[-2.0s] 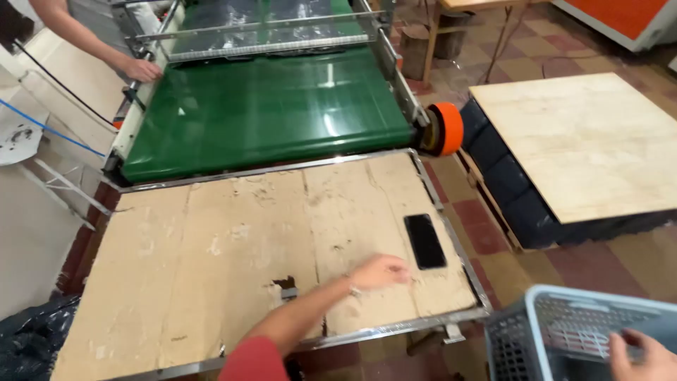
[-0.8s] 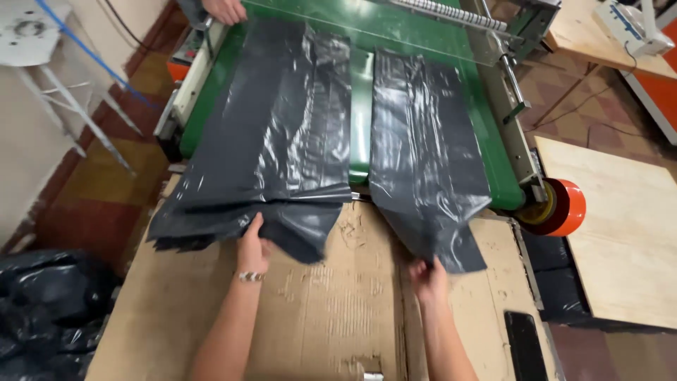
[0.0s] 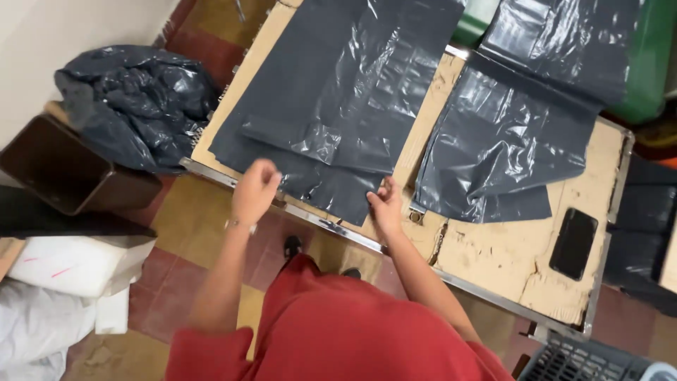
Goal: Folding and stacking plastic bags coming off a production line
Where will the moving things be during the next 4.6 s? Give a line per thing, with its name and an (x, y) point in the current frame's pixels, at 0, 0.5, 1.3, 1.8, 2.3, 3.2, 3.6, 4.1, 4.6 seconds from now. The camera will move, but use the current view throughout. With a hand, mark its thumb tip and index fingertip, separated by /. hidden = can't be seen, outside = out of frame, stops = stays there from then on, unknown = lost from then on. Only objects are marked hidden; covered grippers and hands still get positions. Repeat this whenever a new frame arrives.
dark gray plastic bag stack: (333, 85) (307, 64) (320, 23) (330, 22) (312, 19) (292, 1) outside (349, 51) outside
left hand: (281, 176)/(275, 172) (282, 143)/(285, 133) (289, 173)/(278, 151) (306, 199)/(310, 200) (249, 171)/(265, 156) (238, 167)/(242, 141) (225, 157)/(244, 148) (184, 159)/(197, 151) (307, 49)/(299, 55)
right hand: (370, 193)/(387, 175) (376, 195)/(382, 184) (369, 195)/(375, 184) (394, 187)/(375, 188) (369, 182)/(368, 189) (360, 167)/(357, 167) (378, 164)/(377, 159) (427, 215)/(429, 206) (433, 58)/(438, 64)

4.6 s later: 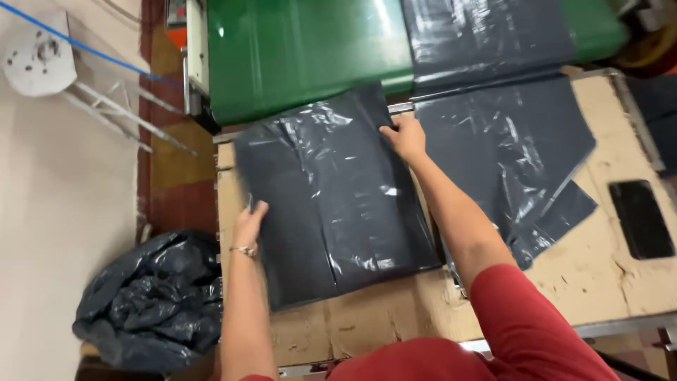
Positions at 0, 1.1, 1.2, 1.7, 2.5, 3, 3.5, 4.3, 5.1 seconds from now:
dark gray plastic bag stack: (333, 196) (327, 196) (331, 196) (329, 200) (335, 196) (339, 241) (338, 244) (336, 286) (316, 289)
dark gray plastic bag stack: (499, 111) (499, 111) (499, 111) (499, 111) (499, 111) (499, 111) (499, 111) (499, 111) (515, 114)
left hand: (267, 200)/(262, 204) (293, 295)/(282, 298) (288, 293)/(280, 295) (360, 240)/(346, 216) (276, 177)/(305, 185) (270, 215)/(250, 213) (306, 279)/(283, 246) (288, 278)/(283, 268) (456, 269)/(462, 257)
right hand: (381, 129)/(388, 129) (417, 243)/(431, 222) (420, 240)/(432, 218) (368, 196)/(377, 168) (366, 136)/(371, 124) (427, 229)/(416, 235) (386, 217)/(397, 192) (377, 316)/(374, 315) (558, 139)/(554, 138)

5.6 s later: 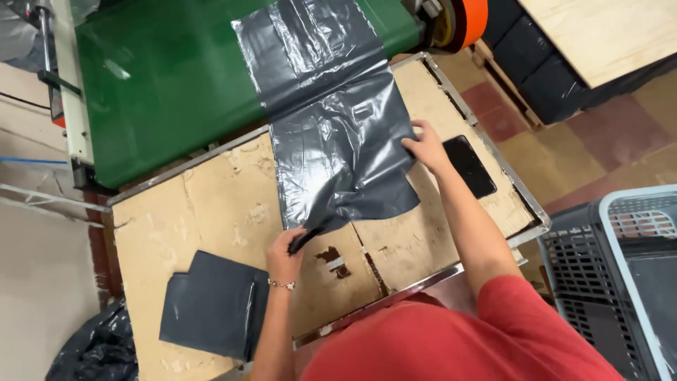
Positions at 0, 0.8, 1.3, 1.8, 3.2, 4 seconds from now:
dark gray plastic bag stack: (333, 116) (360, 305) (339, 185) (349, 187) (355, 214) (364, 221)
left hand: (303, 239)/(306, 231) outside (218, 139)/(229, 141) (272, 174)/(265, 177) (270, 200)/(299, 200) (330, 277)/(327, 278)
right hand: (401, 142)/(409, 123) (519, 289)/(515, 277) (427, 130)/(434, 127) (394, 125)/(401, 125) (420, 182)/(414, 179) (368, 275)/(358, 260)

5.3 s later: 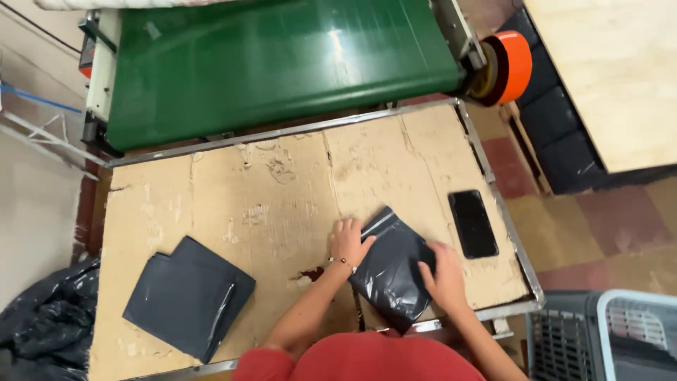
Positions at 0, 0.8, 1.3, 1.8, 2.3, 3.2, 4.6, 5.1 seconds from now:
dark gray plastic bag stack: (190, 298) (210, 286) (214, 285) (183, 290) (180, 301) (182, 338) outside outside
dark gray plastic bag stack: (394, 267) (384, 268) (332, 284) (163, 289) (155, 305) (173, 343) outside outside
left hand: (374, 239)/(360, 229) (151, 287)/(139, 288) (174, 265)/(168, 261) (150, 280)/(147, 273) (158, 289)/(137, 275) (179, 322)/(181, 310) outside outside
right hand: (419, 262)/(427, 242) (416, 248)/(424, 247) (379, 280)/(384, 274) (200, 257)/(200, 253) (170, 337)/(169, 312) (233, 324)/(234, 280) outside (446, 356)/(456, 358)

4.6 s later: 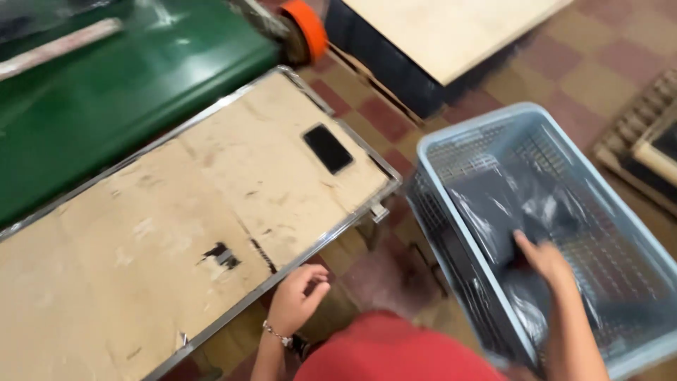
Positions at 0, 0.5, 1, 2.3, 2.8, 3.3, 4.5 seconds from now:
dark gray plastic bag stack: (489, 217) (484, 196) hidden hidden hidden hidden hidden
dark gray plastic bag stack: (489, 213) (483, 193) hidden hidden hidden hidden hidden
left hand: (325, 284)/(327, 274) (289, 297)/(288, 293) (208, 338)/(210, 329) (110, 289)/(90, 288) stops
right hand: (514, 234)/(527, 266) (342, 234)/(352, 233) (235, 215)/(249, 191) (241, 208)/(249, 188) (235, 207)/(247, 188) (238, 207)/(247, 189) (247, 209)/(252, 190)

